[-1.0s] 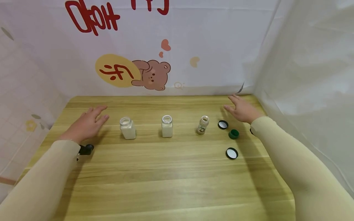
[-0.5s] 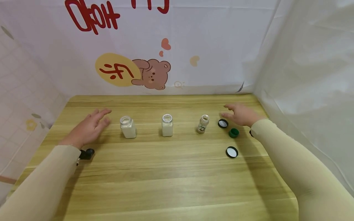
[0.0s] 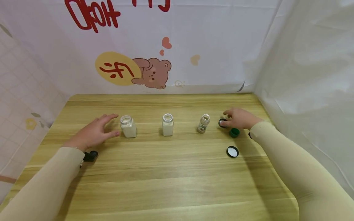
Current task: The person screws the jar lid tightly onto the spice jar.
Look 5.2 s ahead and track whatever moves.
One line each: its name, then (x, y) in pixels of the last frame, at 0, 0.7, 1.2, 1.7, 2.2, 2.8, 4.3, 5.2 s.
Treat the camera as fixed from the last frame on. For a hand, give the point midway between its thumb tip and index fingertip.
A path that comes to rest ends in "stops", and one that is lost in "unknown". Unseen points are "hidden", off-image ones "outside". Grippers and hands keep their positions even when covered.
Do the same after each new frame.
black jar lid with white liner: (222, 123) (223, 122) (223, 123) (223, 123) (225, 119) (225, 109) (182, 102) (148, 111)
left hand: (120, 124) (126, 126) (128, 129) stops
right hand: (223, 118) (222, 122) (223, 124) (223, 124) (226, 120) (224, 110) (182, 104) (147, 113)

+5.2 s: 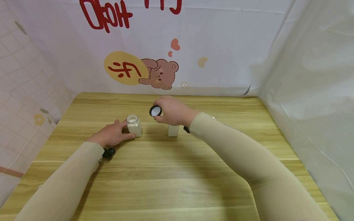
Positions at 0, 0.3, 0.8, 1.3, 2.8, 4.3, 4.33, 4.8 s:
black jar lid with white liner: (155, 111) (149, 114) (143, 118) (141, 119) (132, 117) (130, 118) stops
right hand: (154, 113) (148, 115) (145, 119) (143, 121) (134, 120) (131, 121) stops

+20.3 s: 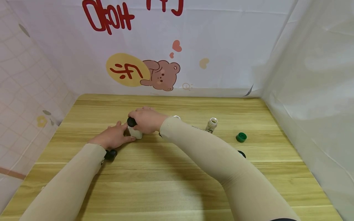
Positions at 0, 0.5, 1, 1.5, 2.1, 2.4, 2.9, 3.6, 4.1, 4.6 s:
right hand: (130, 123) (131, 124) (132, 124) (133, 125) (133, 125) (133, 126) (134, 119) (171, 91) (215, 97) (232, 116)

